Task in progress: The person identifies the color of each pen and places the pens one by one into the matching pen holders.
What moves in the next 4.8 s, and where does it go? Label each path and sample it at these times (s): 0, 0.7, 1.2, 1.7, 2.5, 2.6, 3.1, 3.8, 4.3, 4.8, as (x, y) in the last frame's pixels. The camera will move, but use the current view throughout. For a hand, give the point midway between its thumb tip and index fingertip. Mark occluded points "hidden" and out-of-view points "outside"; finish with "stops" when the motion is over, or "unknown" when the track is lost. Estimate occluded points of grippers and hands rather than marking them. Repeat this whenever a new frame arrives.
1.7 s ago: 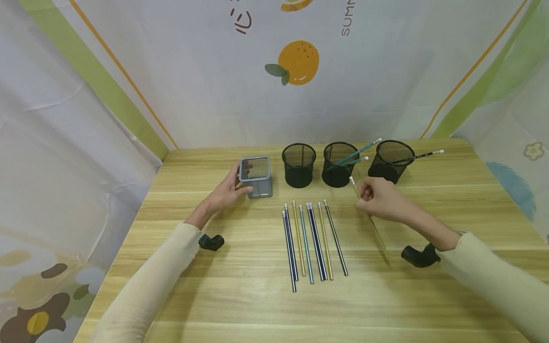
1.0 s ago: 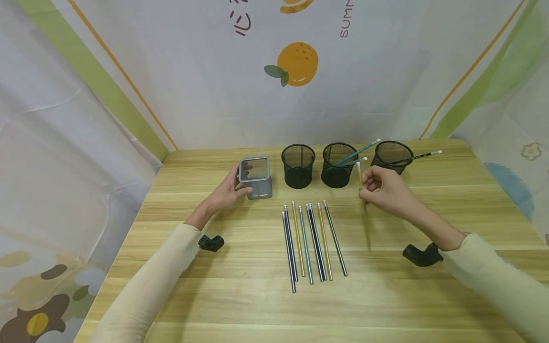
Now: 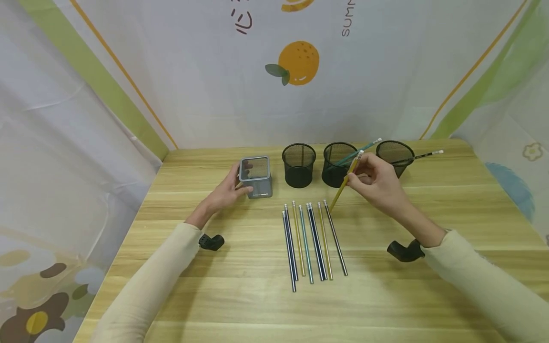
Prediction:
yellow pencil: (346, 181) (334, 168) (323, 151) (312, 150) (302, 159) (302, 160) (299, 165) stops
right hand: (347, 174) (337, 161) (325, 147) (312, 150) (298, 160) (299, 161) (302, 168) (307, 175) (313, 190) (330, 204)

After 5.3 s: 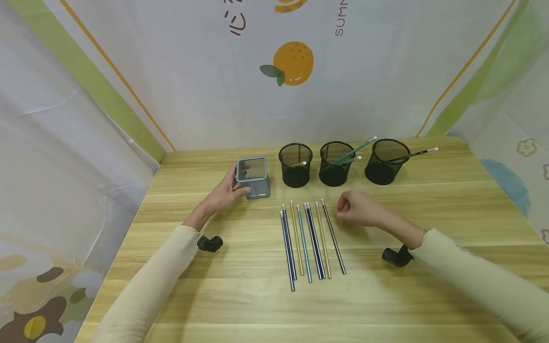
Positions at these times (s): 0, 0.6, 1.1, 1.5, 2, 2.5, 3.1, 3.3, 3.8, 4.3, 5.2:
black pencil: (334, 237) (333, 237) (337, 236) (341, 235) (346, 232) (352, 224) (355, 215) (360, 214) (374, 200) (386, 182) (431, 134)
right hand: (334, 215) (330, 228) (335, 229) (335, 228) (338, 223) (346, 216) (351, 207) (355, 206) (370, 192) (386, 176) (432, 133)

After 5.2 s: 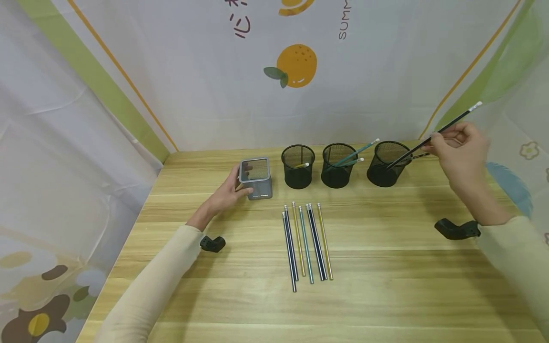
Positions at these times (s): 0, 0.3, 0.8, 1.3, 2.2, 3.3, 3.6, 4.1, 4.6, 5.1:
black pencil: (433, 136) (441, 135) (458, 130) (451, 134) (447, 136) (430, 147) (411, 155) stops
right hand: (434, 135) (447, 132) (457, 129) (451, 133) (446, 136) (428, 147) (422, 158) (414, 171) (405, 187) (392, 202)

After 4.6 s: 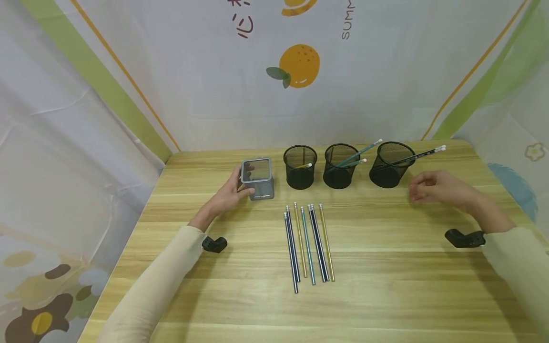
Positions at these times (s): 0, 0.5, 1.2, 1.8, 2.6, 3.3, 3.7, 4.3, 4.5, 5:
yellow pencil: (327, 242) (327, 242) (327, 242) (327, 242) (327, 242) (331, 241) (336, 241) (347, 229) (351, 223) (353, 205)
right hand: (408, 188) (395, 203) (376, 207) (350, 208) (322, 218) (324, 222) (326, 221) (338, 208) (341, 201) (347, 185)

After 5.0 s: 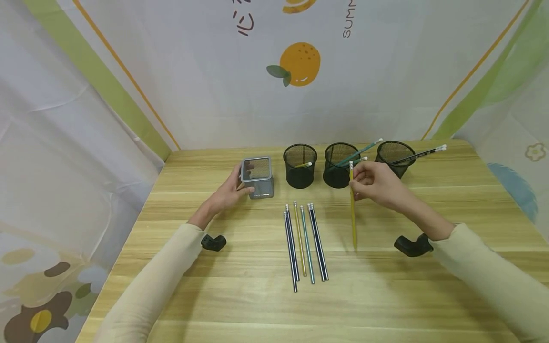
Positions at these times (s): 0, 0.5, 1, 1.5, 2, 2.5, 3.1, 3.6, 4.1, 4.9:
yellow pencil: (353, 204) (353, 198) (358, 166) (360, 141) (349, 135) (327, 144) (313, 154) (309, 160) stops
right hand: (347, 184) (348, 177) (361, 152) (366, 130) (353, 126) (329, 138) (313, 155) (308, 161) (307, 166) (310, 183)

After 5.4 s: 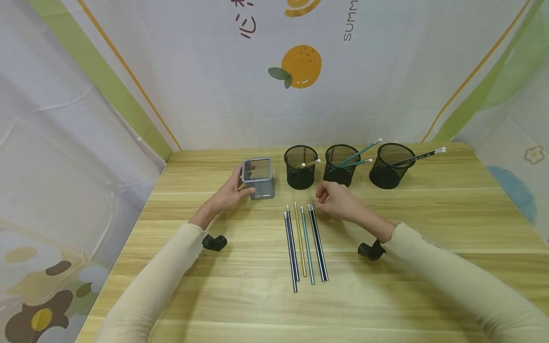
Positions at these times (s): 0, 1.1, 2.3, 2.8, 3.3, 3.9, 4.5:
black pencil: (320, 242) (324, 240) (338, 239) (343, 235) (346, 228) (357, 221) (366, 213)
right hand: (313, 202) (316, 221) (325, 219) (328, 213) (334, 207) (349, 199) (363, 191)

